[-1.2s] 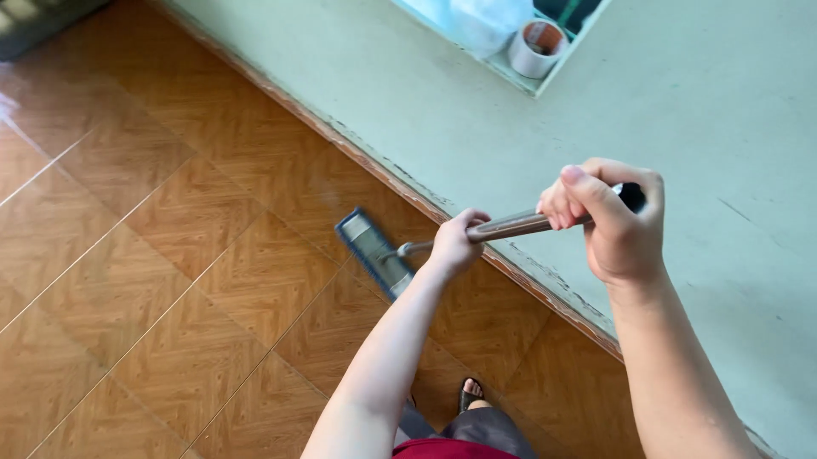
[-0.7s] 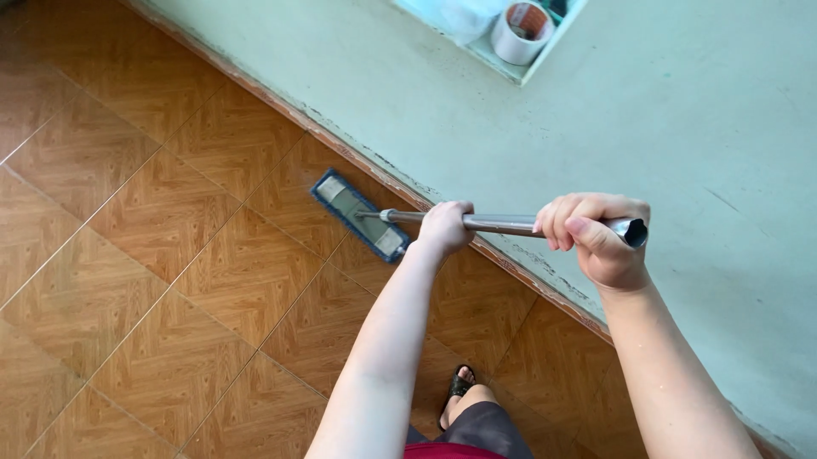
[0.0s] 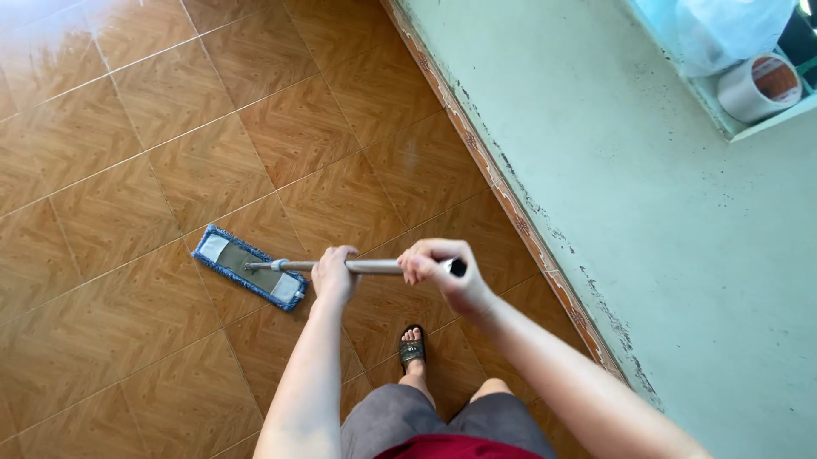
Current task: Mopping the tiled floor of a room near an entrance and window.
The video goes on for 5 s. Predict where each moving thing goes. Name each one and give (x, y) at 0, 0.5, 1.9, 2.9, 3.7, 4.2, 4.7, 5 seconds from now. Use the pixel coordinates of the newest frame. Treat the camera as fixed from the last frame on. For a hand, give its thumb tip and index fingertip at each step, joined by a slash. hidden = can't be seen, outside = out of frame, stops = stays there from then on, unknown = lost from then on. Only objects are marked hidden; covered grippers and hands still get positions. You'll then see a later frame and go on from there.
flat mop with blue pad and metal handle: (303, 265) (464, 221) (331, 157) (431, 47) (194, 134) (221, 170) (360, 43) (400, 28)
left hand: (356, 276)/(354, 257) (516, 224)/(527, 218) (376, 177)/(372, 181) (478, 101)/(476, 96) (273, 132)/(267, 136) (284, 171)/(283, 171) (421, 85)/(420, 76) (460, 66)/(457, 76)
right hand: (417, 257)/(420, 277) (680, 191)/(664, 217) (439, 109)/(440, 122) (507, 26)/(507, 45) (248, 26)/(262, 42) (277, 81)/(278, 97) outside/(420, 9) outside/(481, 18)

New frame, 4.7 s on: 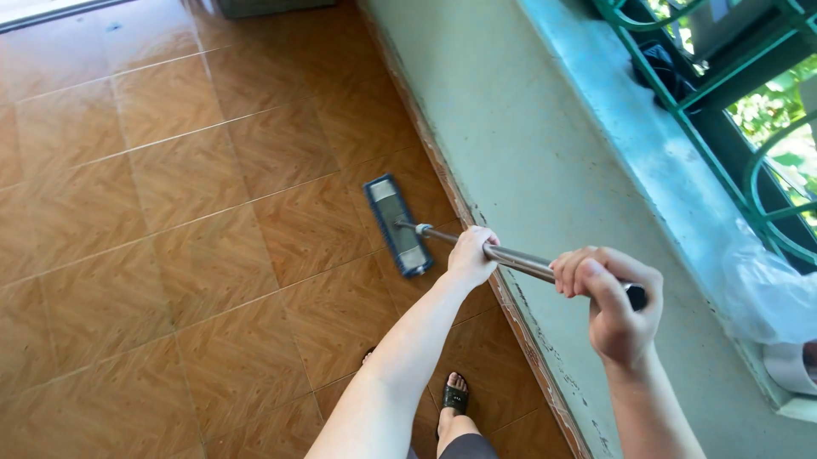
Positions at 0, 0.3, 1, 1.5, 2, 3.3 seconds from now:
flat mop with blue pad and metal handle: (447, 237) (489, 212) (238, 285) (330, 244) (462, 153) (193, 214)
left hand: (495, 257)/(495, 248) (538, 238)/(533, 246) (312, 283)/(306, 280) (401, 239)/(401, 242) (513, 188)/(513, 193) (260, 217)/(264, 216)
right hand: (588, 262)/(579, 295) (644, 269)/(638, 291) (350, 278)/(357, 289) (467, 182)/(465, 199) (582, 148)/(576, 174) (274, 145)/(273, 157)

